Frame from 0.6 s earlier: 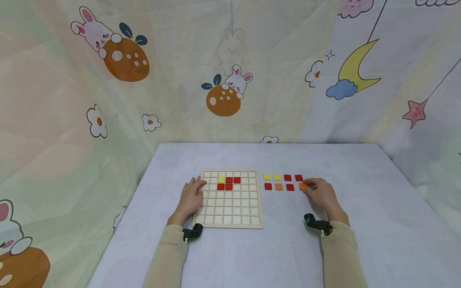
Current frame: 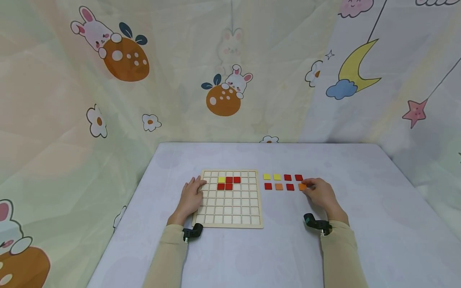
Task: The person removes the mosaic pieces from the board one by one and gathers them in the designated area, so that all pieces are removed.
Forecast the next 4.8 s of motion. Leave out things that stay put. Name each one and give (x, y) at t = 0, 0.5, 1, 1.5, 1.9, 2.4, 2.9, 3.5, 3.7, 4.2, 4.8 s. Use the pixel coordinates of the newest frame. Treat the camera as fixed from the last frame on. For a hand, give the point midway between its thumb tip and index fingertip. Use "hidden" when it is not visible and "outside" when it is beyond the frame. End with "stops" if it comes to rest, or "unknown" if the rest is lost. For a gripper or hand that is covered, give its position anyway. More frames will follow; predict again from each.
right hand: (305, 188) (305, 188) (306, 183) (290, 177) (272, 181) (250, 189) (242, 187) (239, 180) stops

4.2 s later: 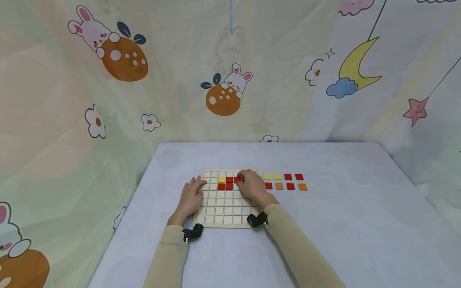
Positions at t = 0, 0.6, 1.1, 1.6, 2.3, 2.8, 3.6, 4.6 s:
red square tile: (237, 179) (237, 179) (237, 179) (239, 180) (246, 184) (255, 187) (267, 190) (270, 196)
right hand: (238, 181) (238, 180) (238, 179) (239, 181) (247, 185) (256, 188) (267, 192) (271, 198)

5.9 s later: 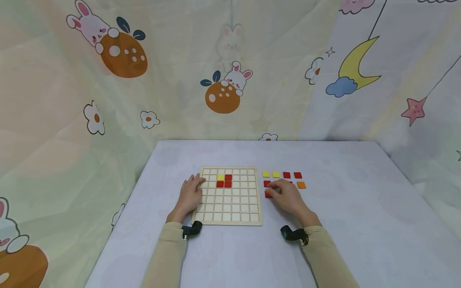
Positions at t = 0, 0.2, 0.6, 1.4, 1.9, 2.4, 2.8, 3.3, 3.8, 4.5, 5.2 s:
red square tile: (228, 184) (228, 184) (228, 184) (228, 184) (228, 184) (228, 184) (228, 185) (228, 184) (230, 184) (238, 187) (247, 189)
right hand: (269, 191) (266, 189) (254, 189) (235, 185) (229, 185) (229, 185) (229, 186) (228, 186) (229, 184) (237, 189) (247, 190)

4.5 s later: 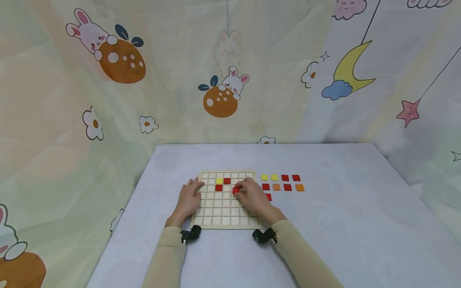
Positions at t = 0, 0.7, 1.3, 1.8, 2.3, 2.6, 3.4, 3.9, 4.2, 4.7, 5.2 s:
red square tile: (236, 190) (245, 191) (260, 189) (271, 190) (277, 192) (279, 193) (279, 196) stops
right hand: (235, 192) (246, 192) (260, 192) (271, 192) (277, 192) (281, 195) (281, 198) (281, 198) (281, 197) (278, 191) (267, 191)

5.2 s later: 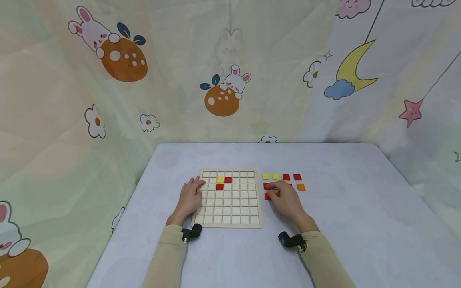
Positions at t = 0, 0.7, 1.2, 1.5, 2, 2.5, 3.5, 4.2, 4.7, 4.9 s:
red square tile: (220, 187) (220, 187) (220, 187) (220, 187) (220, 187) (220, 187) (220, 186) (222, 186) (230, 187) (232, 188)
right hand: (269, 190) (253, 188) (238, 186) (231, 188) (224, 190) (223, 188) (220, 188) (222, 186) (229, 188) (231, 188)

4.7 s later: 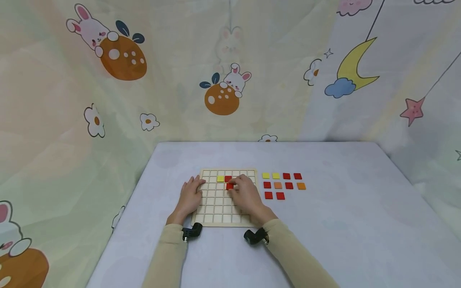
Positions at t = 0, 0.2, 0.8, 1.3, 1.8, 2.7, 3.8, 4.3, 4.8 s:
red square tile: (230, 186) (232, 187) (245, 190) (255, 191) (268, 189) (285, 190) (292, 195) stops
right hand: (229, 188) (231, 187) (244, 191) (256, 192) (269, 190) (287, 191) (293, 197) stops

